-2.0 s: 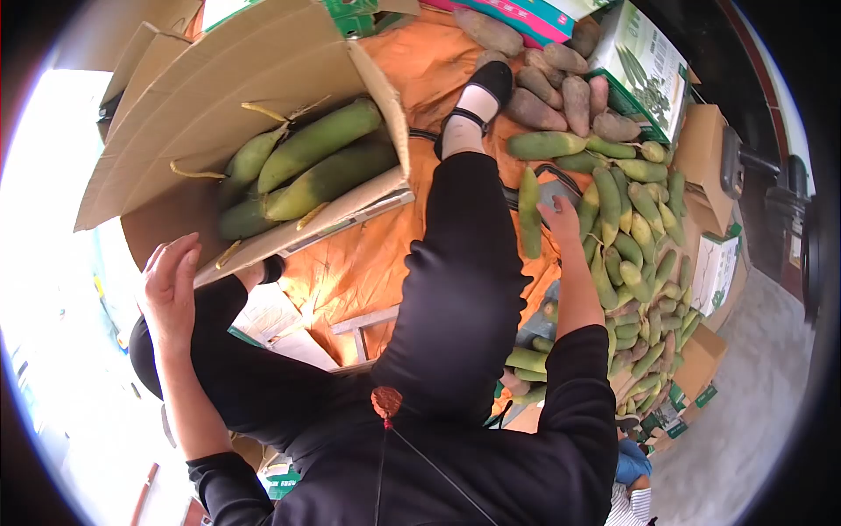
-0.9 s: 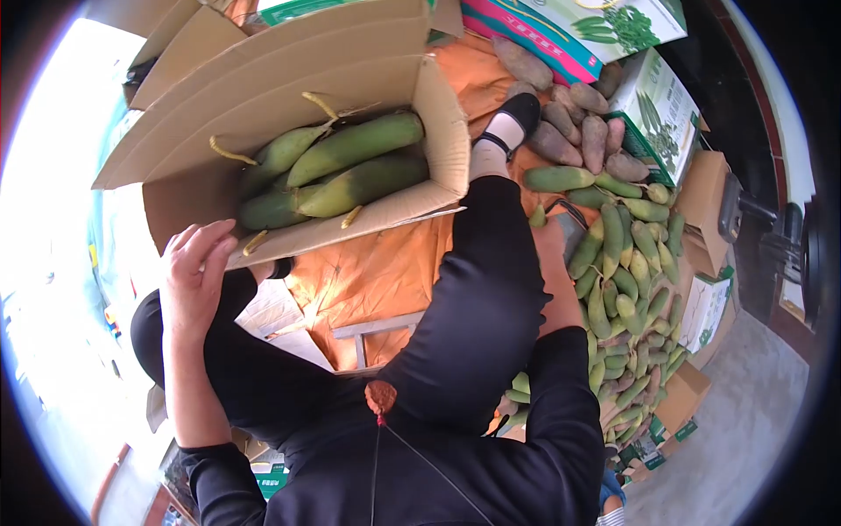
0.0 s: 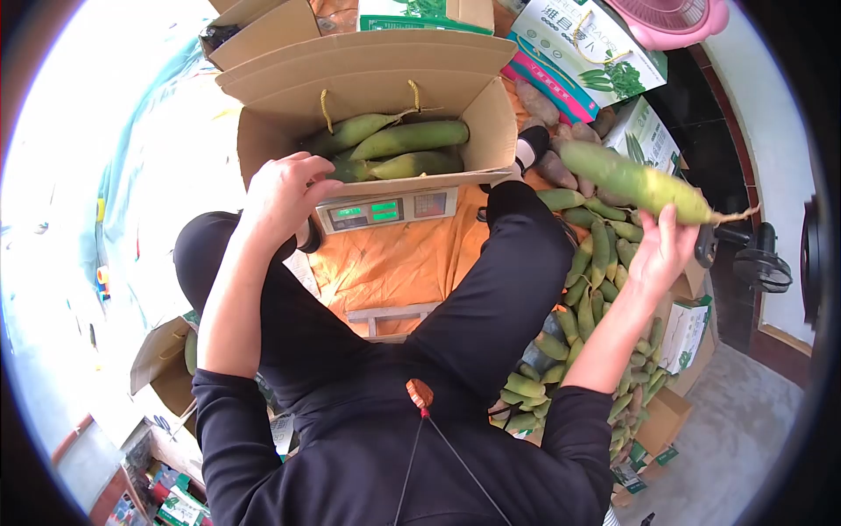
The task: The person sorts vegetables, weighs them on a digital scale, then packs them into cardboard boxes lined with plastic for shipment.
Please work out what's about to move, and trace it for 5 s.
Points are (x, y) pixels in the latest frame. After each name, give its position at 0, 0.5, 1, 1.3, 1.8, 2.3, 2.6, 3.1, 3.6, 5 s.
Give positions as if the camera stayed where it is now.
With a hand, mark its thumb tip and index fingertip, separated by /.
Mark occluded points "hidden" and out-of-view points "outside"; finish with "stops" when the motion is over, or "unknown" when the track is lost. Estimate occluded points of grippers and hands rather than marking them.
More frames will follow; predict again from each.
cardboard box with green flap: hidden hidden hidden hidden hidden hidden hidden (214, 424) (214, 424) (232, 418)
green radish with long root: (633, 181) (398, 111) (372, 145) stops
left hand: (333, 185)/(326, 173) (326, 192)/(325, 179) (330, 189)/(326, 174) (331, 190)/(326, 174) (330, 188)/(325, 173) (291, 144)/(286, 129) (215, 125)/(205, 109) (170, 291)/(154, 288) (226, 348)/(214, 355) (281, 413)/(277, 418)
right hand: (672, 204)/(682, 188) (399, 107)/(428, 89) (584, 161)/(585, 149) (555, 246)/(554, 239) (526, 277)/(520, 275) (580, 204)/(579, 196) (536, 130)/(545, 128) (499, 133)/(518, 139) (501, 130)/(513, 128) (499, 128)/(505, 128)

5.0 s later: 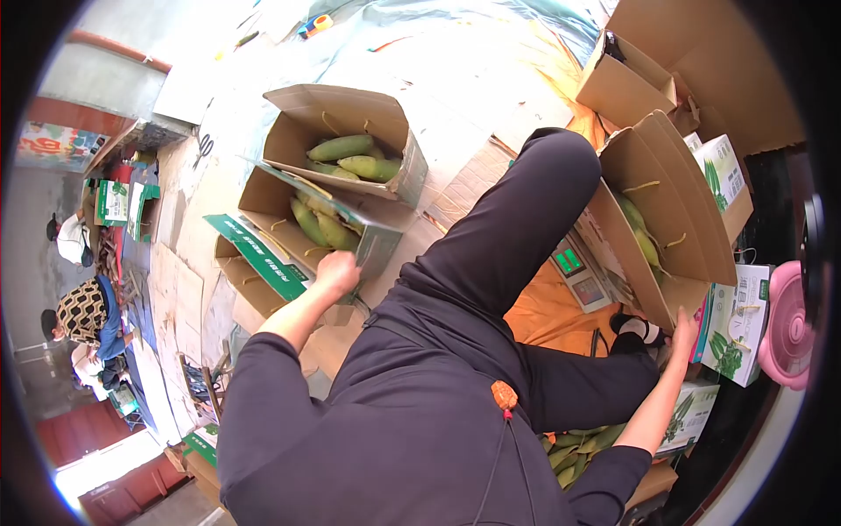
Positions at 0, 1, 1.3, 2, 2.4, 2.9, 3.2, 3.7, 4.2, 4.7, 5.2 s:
cardboard box with yellow handles: (657, 224) (657, 224) (657, 224) (659, 218) (661, 211) (608, 92) (483, 56) (384, 122) (454, 106) stops
cardboard box with green flap: (346, 145) (341, 169) (340, 170) (394, 146) stops
cardboard box with green flap: (315, 221) (273, 219) (273, 219) (273, 219) (273, 219) (273, 219) hidden hidden hidden hidden hidden
white and green printed box: (723, 184) (723, 184) (723, 184) (723, 184) (723, 184) (723, 184) (723, 184) (723, 184) (723, 184) (723, 184) (726, 202)
left hand: (361, 270)/(348, 268) (372, 223)/(366, 221) (393, 237)/(376, 233) (617, 164)/(586, 151) (600, 146)/(583, 143) (515, 55)/(507, 54) (379, 53)/(375, 53) (308, 86)/(307, 88) (409, 41)/(404, 42) (698, 256)/(699, 250) (656, 255)/(657, 248)
right hand: (683, 306)/(679, 310) (682, 307)/(681, 308) (681, 306)/(680, 309) (688, 305)/(685, 316) (694, 299)/(688, 307) (691, 169)/(691, 184) (564, 103)/(575, 115) (435, 148)/(439, 151) (623, 119)/(617, 123) (702, 263)/(697, 263) (726, 249)/(725, 261)

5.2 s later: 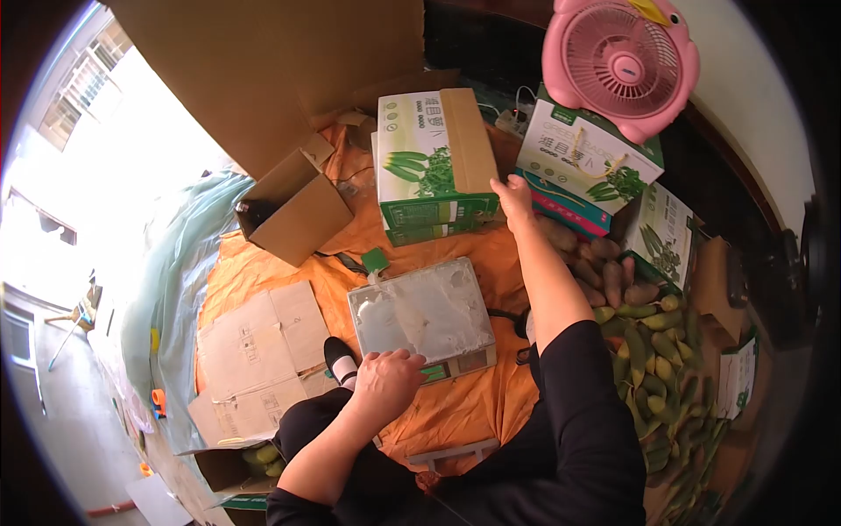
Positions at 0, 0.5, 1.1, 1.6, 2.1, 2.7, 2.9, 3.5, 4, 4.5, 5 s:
white and green printed box: (436, 158) (416, 190) (410, 274) (417, 294) (422, 293) (411, 297) (401, 293) (396, 288) (399, 292) (410, 299) (412, 303)
green radish: hidden hidden hidden hidden (576, 488) (576, 488) (576, 488) (569, 488) (563, 489) (568, 485) (653, 369)
left hand: (421, 379)/(417, 369) (421, 371)/(416, 362) (386, 347)/(387, 330) (398, 378)/(394, 357) (400, 378)/(395, 367) (405, 381)/(405, 365) (400, 381)/(395, 371) (407, 379)/(395, 367) (404, 383)/(395, 369) (398, 387)/(398, 379) (391, 390)/(392, 382)
right hand: (491, 178)/(508, 175) (440, 197)/(435, 198) (451, 335)/(452, 322) (493, 347)/(485, 346) (561, 339)/(556, 323) (555, 431)/(556, 426) (545, 453)/(544, 450) (575, 495)/(581, 494) (583, 489)/(602, 483) (583, 488)/(595, 475) (673, 403)/(693, 382)

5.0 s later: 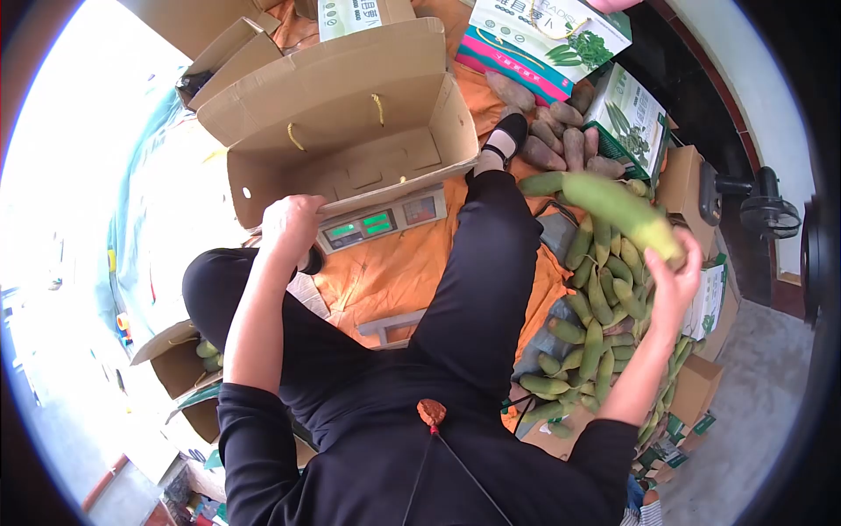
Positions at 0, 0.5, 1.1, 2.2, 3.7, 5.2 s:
green radish: (623, 214) (334, 166) (354, 186) stops
green radish: (544, 384) hidden hidden (539, 384) (430, 118) (324, 178)
left hand: (318, 218)/(320, 209) (315, 216)/(323, 209) (323, 216)/(321, 206) (307, 208)/(305, 197) (321, 224)/(324, 218) (311, 216)/(319, 214)
right hand: (652, 250)/(673, 232) (342, 161)/(360, 129) (427, 158)/(424, 132) (558, 382)/(558, 386) (441, 117)/(449, 83) (341, 165)/(335, 149)

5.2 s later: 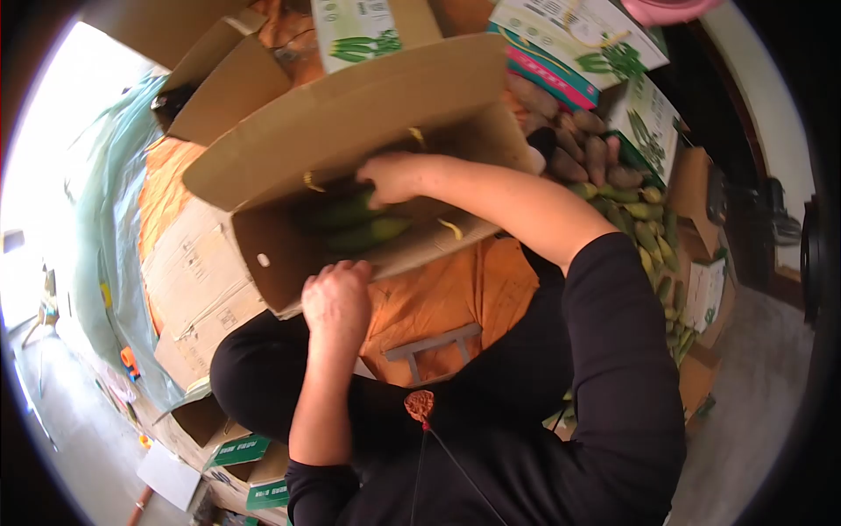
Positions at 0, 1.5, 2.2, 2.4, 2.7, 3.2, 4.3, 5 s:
white and green printed box: (361, 178) (381, 176) (377, 170) stops
green radish: hidden (609, 308) (647, 268) (642, 218) (643, 209) (468, 169) (402, 204) (402, 204)
left hand: (353, 282)/(361, 278) (398, 276)/(396, 261) (404, 276)/(399, 268) (402, 277)/(394, 265) (398, 277)/(390, 267) (399, 281)/(390, 273) (397, 275)/(390, 265) (385, 275)/(381, 265)
right hand: (375, 208)/(362, 184) (608, 295)/(612, 299) (650, 267)/(648, 262) (678, 238)/(676, 233) (737, 231)/(730, 225) (730, 194)/(705, 194) (588, 268)/(586, 268) (606, 281)/(618, 272)

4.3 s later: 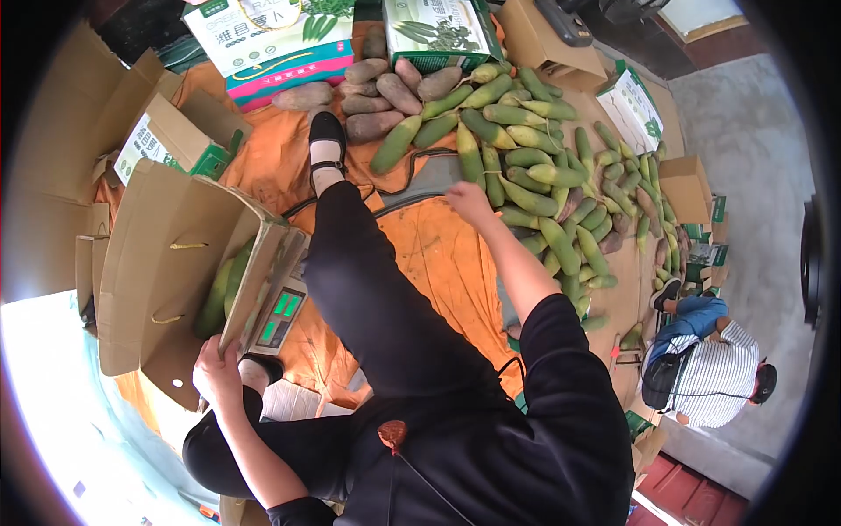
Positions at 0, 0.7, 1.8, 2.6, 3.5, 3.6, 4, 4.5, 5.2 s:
green radish: (528, 199) (533, 194) (497, 198) (180, 300) (196, 300) (196, 300) hidden hidden hidden
left hand: (231, 344)/(224, 340) (228, 348)/(223, 343) (230, 346)/(226, 343) (232, 351)/(226, 350) (214, 361)/(200, 350) (214, 359)/(201, 350) (213, 354)/(202, 342) (203, 349)/(197, 339) (197, 364)/(196, 355)
right hand: (446, 195)/(447, 196) (496, 186)/(503, 167) (520, 155)/(513, 167) (150, 280)/(161, 272) (422, 193)/(415, 187) (440, 227)/(434, 226) (464, 303)/(463, 303) (501, 302)/(499, 299) (546, 259)/(563, 240)

